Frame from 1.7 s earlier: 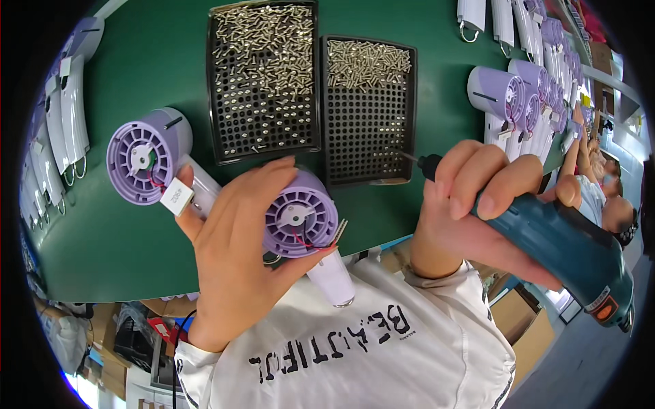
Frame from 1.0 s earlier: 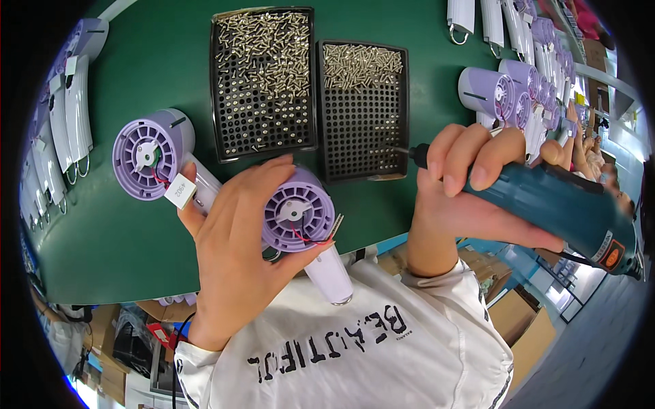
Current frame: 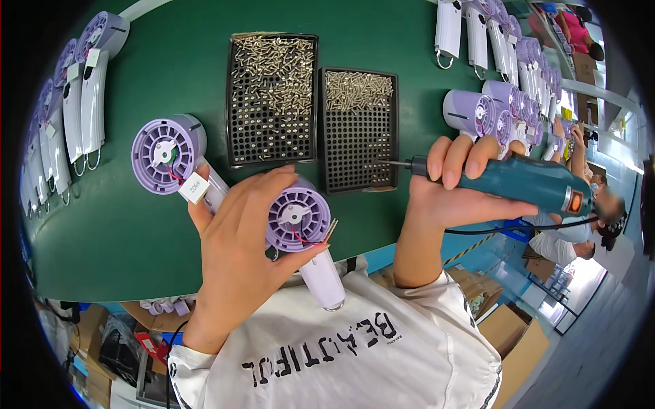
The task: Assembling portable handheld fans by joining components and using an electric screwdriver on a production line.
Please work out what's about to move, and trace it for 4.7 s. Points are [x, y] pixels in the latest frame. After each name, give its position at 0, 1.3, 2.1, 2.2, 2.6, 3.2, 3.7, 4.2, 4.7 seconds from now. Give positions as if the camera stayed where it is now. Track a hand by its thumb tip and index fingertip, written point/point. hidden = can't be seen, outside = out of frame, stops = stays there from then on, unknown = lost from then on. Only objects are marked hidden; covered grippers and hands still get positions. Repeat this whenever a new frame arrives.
teal electric screwdriver: [512, 180] [522, 319] [457, 310] [462, 310] [558, 281] [523, 214] [522, 213] [523, 226] [532, 193]
purple and white handheld fan: hidden [313, 245] [315, 240] [315, 240] [310, 242] [310, 261] stops
right hand: [532, 221]/[527, 141] [537, 366]/[583, 298] [507, 335]/[488, 255] [527, 336]/[527, 272] [569, 319]/[606, 257] [525, 239]/[512, 182] [502, 241]/[486, 181] [520, 251]/[511, 189] [534, 227]/[520, 146]

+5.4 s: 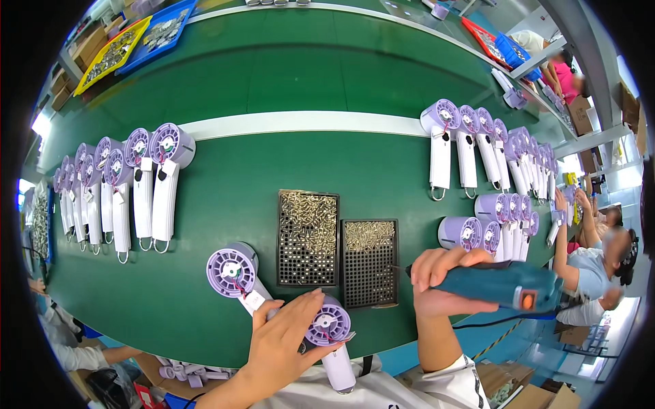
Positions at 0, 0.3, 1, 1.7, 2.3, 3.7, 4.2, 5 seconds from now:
teal electric screwdriver: [493, 283] [494, 327] [454, 311] [401, 395] outside [427, 312] [450, 298] [416, 237]
purple and white handheld fan: [333, 340] [331, 341] [326, 343] [338, 335] [290, 358] [205, 300] [199, 284] [224, 317]
purple and white handheld fan: [247, 289] [247, 289] [247, 289] [247, 289] [247, 289] [161, 286] [165, 275] [179, 287]
left hand: [337, 344]/[317, 300] [342, 339]/[320, 300] [344, 337]/[324, 297] [351, 328]/[342, 284] [307, 342]/[294, 300] [236, 319]/[173, 305] [220, 308]/[183, 286] [240, 339]/[200, 307]
right hand: [499, 312]/[465, 257] [501, 359]/[485, 291] [486, 317]/[451, 280] [403, 399]/[365, 350] outside/[406, 391] [427, 327]/[373, 297] [449, 314]/[423, 286] [398, 273]/[425, 248]

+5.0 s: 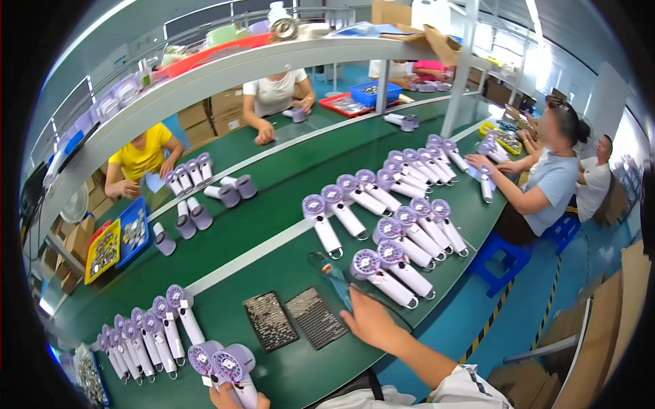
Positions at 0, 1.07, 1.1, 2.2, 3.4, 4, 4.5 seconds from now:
purple and white handheld fan: [239, 376] [264, 303] [264, 302] [366, 296] hidden hidden hidden
purple and white handheld fan: [210, 368] [248, 288] [247, 286] [341, 273] hidden hidden hidden
bunch of purple and white fans: [422, 231] [452, 224] [453, 222] [461, 197] stops
pair of purple and white fans: [391, 274] [391, 274] [391, 274] [425, 247] [420, 232] stops
left hand: [263, 398]/[228, 382] [295, 342]/[257, 322] [294, 341]/[256, 321] [374, 329]/[347, 299] [233, 324]/[200, 316] [202, 365]/[166, 361] outside
right hand: [345, 315]/[354, 289] [437, 252]/[450, 228] [440, 248]/[453, 224] [424, 275]/[429, 249] [363, 317]/[362, 284] [271, 404]/[260, 391] outside

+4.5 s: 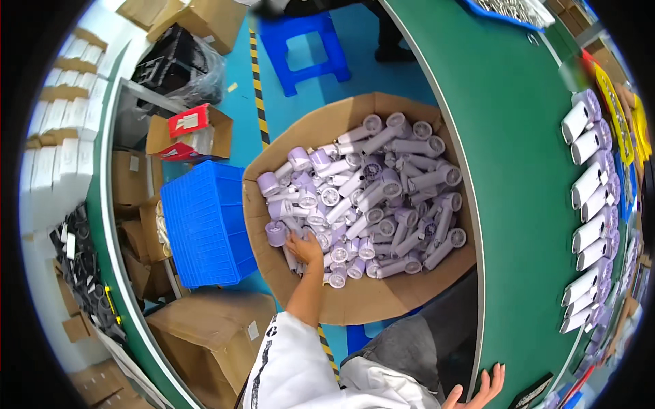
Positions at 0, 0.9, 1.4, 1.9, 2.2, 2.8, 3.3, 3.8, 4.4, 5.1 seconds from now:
purple and white handheld fan: hidden [263, 220] [271, 226] [492, 377] [528, 363] stops
purple and white handheld fan: [283, 240] [283, 238] [286, 244] [517, 384] [527, 374] stops
left hand: [310, 235]/[294, 233] [300, 233]/[281, 240] [306, 234]/[302, 233] [474, 399]/[501, 363] [537, 358]/[530, 353] [506, 380]/[507, 371] [477, 399]/[503, 387] [482, 406]/[507, 390] stops
right hand: [459, 384]/[486, 370] [464, 393]/[484, 379] [458, 383]/[473, 375] outside/[491, 398] [504, 388]/[502, 375] outside outside outside stops

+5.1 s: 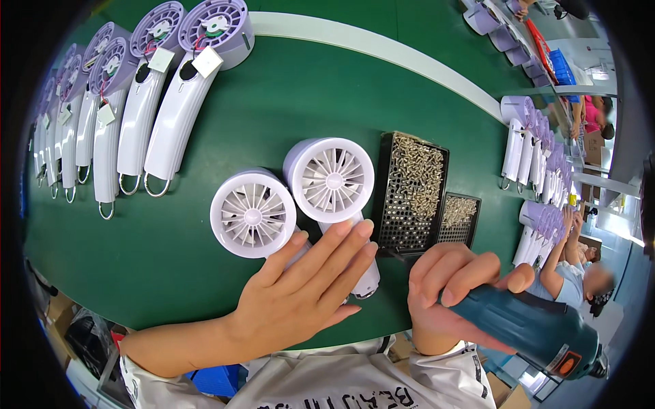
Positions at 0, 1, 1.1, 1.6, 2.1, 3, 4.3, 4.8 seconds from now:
teal electric screwdriver: [517, 322] [515, 352] [519, 351] [512, 358] [507, 374] [477, 386] [521, 274] [508, 361]
left hand: [349, 304]/[359, 252] [358, 326]/[368, 301] [357, 322]/[362, 311] [355, 326]/[351, 324] [355, 325]/[349, 323] [338, 294]/[360, 267] [328, 291]/[355, 259] [321, 288]/[355, 253]
right hand: [519, 354]/[531, 281] [532, 351]/[544, 313] [537, 347]/[548, 307] [532, 364]/[535, 319] [518, 380]/[526, 333] [474, 395]/[491, 345] [532, 318]/[532, 233] [512, 384]/[544, 321]

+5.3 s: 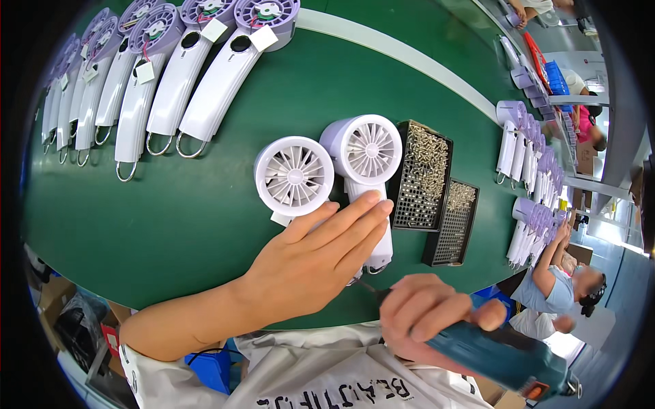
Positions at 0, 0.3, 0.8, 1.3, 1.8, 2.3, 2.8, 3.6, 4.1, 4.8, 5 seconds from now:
teal electric screwdriver: [481, 351] [450, 373] [472, 355] [504, 309] [519, 298] [408, 258] [420, 232] [431, 202] [373, 234] [406, 246] [407, 246]
purple and white handheld fan: [306, 199] [306, 199] [306, 199] [297, 203] [356, 276] [361, 272] [322, 224] [339, 173] [356, 208] [377, 254] [377, 254]
purple and white handheld fan: [368, 188] [368, 188] [368, 188] [353, 203] [314, 280] [308, 261] [273, 187] [296, 133] [321, 181] [364, 261] [364, 261]
left hand: [346, 257]/[378, 221] [348, 257]/[376, 220] [349, 261]/[389, 241] [352, 256]/[312, 214] [285, 314]/[315, 260] [309, 300]/[326, 260] [308, 249]/[303, 224] [327, 183]/[323, 169] unknown
right hand: [482, 369]/[496, 321] [448, 361]/[409, 344] [444, 355]/[463, 323] [507, 323]/[502, 286] [518, 312]/[509, 277] [384, 286]/[404, 259] [402, 256]/[432, 242] [413, 230]/[439, 216] [353, 281]/[378, 241] [381, 280]/[398, 256] [380, 281]/[396, 256]

